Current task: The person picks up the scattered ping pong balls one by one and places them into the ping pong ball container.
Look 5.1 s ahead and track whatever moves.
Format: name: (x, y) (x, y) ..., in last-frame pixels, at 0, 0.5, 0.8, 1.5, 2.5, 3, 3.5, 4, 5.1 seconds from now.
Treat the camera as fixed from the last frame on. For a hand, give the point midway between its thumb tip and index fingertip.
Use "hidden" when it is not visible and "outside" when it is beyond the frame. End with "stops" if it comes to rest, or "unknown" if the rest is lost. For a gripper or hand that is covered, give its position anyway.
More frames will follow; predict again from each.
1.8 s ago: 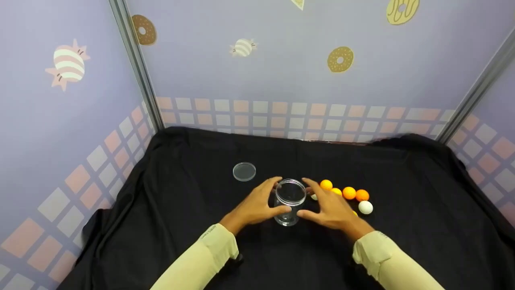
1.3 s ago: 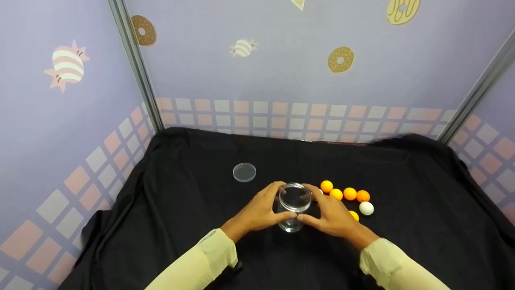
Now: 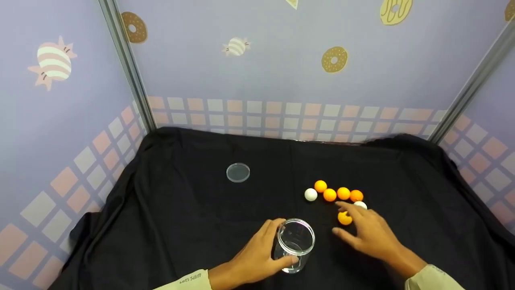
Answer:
orange ping pong ball: (344, 217) (344, 217) (345, 217) (347, 216) (330, 225) (320, 221) (302, 234) (301, 234) (293, 262)
right hand: (331, 214) (342, 211) (341, 214) (343, 215) (326, 222) (314, 219) (297, 232) (296, 231) (304, 222)

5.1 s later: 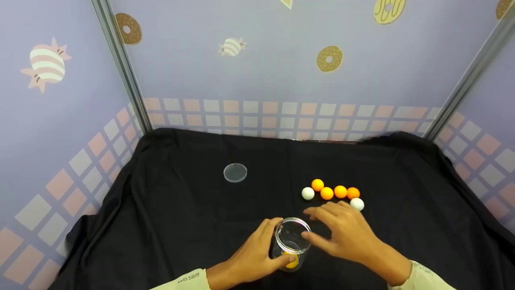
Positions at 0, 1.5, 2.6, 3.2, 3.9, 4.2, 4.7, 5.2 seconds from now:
white ping pong ball: (357, 205) (356, 204) (356, 204) (356, 204) (334, 205) (325, 209) (317, 212) (308, 217)
right hand: (301, 220) (354, 198) (353, 203) (352, 202) (331, 203) (321, 207) (313, 212) (304, 217)

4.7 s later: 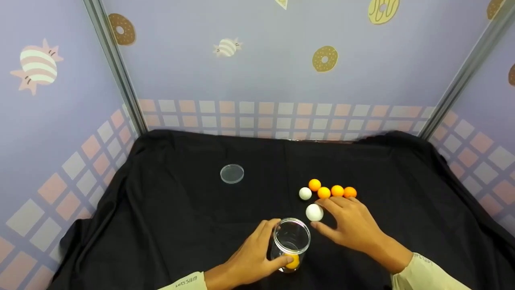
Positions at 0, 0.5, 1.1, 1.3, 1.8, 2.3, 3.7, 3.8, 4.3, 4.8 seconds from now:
white ping pong ball: (315, 213) (305, 218) (298, 230) (297, 231) (297, 232) (297, 231) (286, 242) stops
right hand: (311, 212) (302, 218) (295, 229) (294, 230) (295, 231) (294, 230) (295, 225) (297, 221) (314, 198) (336, 180)

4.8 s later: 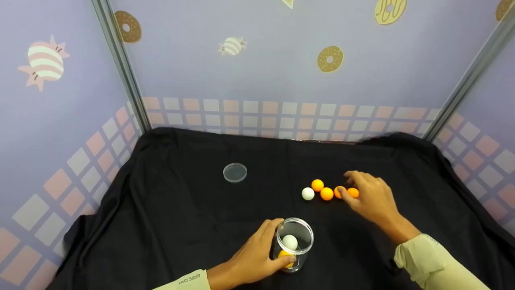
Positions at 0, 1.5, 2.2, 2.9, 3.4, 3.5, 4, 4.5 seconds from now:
dark orange ping pong ball: (352, 193) (352, 193) (353, 194) (355, 195) (343, 196) (340, 197) (327, 207) (314, 218)
right hand: (339, 180) (348, 189) (350, 191) (350, 191) (339, 192) (336, 194) (324, 203) (309, 214)

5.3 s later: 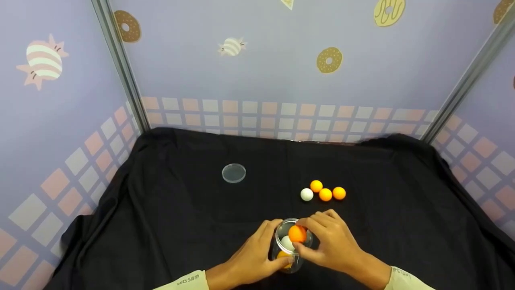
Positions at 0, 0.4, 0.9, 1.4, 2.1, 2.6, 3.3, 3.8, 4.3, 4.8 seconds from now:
dark orange ping pong ball: (297, 234) (297, 234) (297, 234) (283, 246) (283, 246) (283, 246) (282, 246) (283, 246) (283, 246) hidden
right hand: (292, 231) (292, 231) (293, 231) (294, 233) (296, 230) (303, 217) (323, 195) (336, 190) stops

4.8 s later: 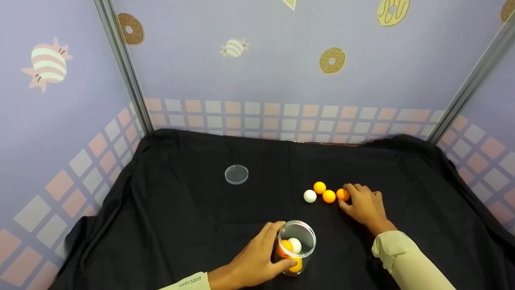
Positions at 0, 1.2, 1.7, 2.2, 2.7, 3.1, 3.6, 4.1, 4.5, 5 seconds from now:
orange ping pong ball: (343, 194) (346, 193) (337, 195) (321, 206) (310, 225) (307, 236) (306, 236) (304, 238) (305, 238) (302, 244)
right hand: (338, 191) (342, 190) (333, 191) (317, 202) (305, 221) (301, 232) stops

